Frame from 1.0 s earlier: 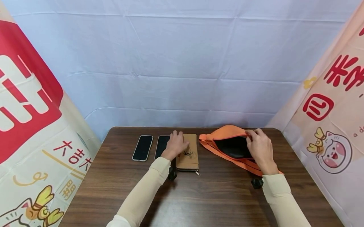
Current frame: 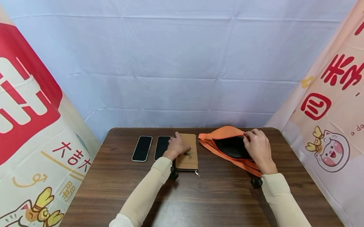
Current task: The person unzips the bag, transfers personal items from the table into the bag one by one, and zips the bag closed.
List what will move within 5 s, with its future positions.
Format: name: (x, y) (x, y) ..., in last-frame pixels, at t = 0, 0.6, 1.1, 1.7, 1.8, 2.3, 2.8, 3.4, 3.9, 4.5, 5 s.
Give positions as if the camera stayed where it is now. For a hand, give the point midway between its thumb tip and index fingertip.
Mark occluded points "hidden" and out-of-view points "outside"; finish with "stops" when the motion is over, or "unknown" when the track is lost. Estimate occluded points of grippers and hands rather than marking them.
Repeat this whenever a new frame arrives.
tan zip wallet: (188, 152) (189, 151) (190, 150) (187, 149) (187, 149) (187, 150) (193, 152) (207, 158) (216, 163) (221, 165) (222, 164)
left hand: (188, 139) (191, 140) (191, 137) (189, 137) (189, 137) (190, 136) (197, 138) (214, 145) (224, 151) (229, 155) (230, 154)

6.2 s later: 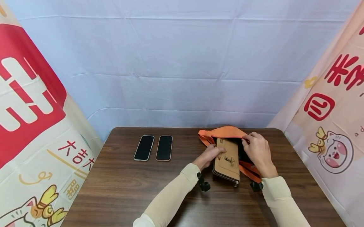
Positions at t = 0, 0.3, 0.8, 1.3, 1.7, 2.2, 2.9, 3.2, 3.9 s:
tan zip wallet: (227, 160) (228, 158) (228, 155) (228, 152) stops
orange waist bag: (234, 144) (233, 144) (231, 145) (230, 146) (229, 147) stops
left hand: (231, 150) (231, 148) (225, 144) (222, 141) (221, 140) (219, 140) (220, 141) (221, 141) (223, 142)
right hand: (247, 139) (246, 139) (244, 140) (241, 142) (240, 142) (238, 143) (237, 144) (237, 144) (235, 146)

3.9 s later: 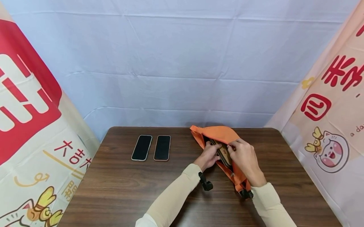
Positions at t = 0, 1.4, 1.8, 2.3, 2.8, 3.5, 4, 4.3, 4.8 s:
left hand: (221, 142) (224, 145) (225, 150) (223, 156) (223, 154) (212, 148) (206, 142) (204, 140) (200, 136)

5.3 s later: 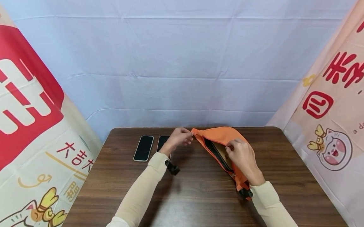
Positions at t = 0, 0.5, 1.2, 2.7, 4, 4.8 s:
left hand: (197, 134) (193, 132) (187, 130) (176, 131) (168, 140) (167, 141)

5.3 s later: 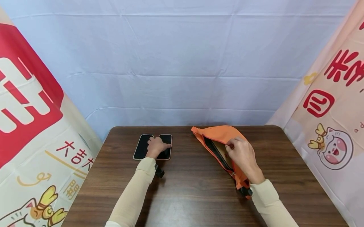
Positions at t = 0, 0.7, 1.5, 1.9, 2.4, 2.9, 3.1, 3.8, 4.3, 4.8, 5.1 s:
smartphone with pinkish case: (164, 147) (164, 147) (165, 146) (165, 146) (167, 145) (167, 145) (167, 145) (167, 145) (169, 145) (173, 146) (176, 146)
left hand: (169, 143) (169, 144) (167, 140) (167, 139) (170, 140) (171, 140) (171, 140) (171, 140) (174, 140) (178, 140) (181, 141)

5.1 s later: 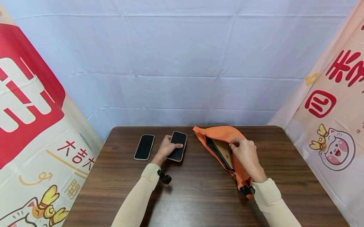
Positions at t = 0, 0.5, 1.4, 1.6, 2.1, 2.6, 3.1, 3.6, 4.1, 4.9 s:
smartphone with pinkish case: (177, 146) (181, 148) (188, 149) (189, 150) (195, 151) (197, 151) (200, 152) (202, 153) (204, 152) (208, 152)
left hand: (182, 141) (187, 143) (194, 144) (196, 144) (201, 146) (203, 146) (206, 146) (208, 147) (211, 148) (214, 148)

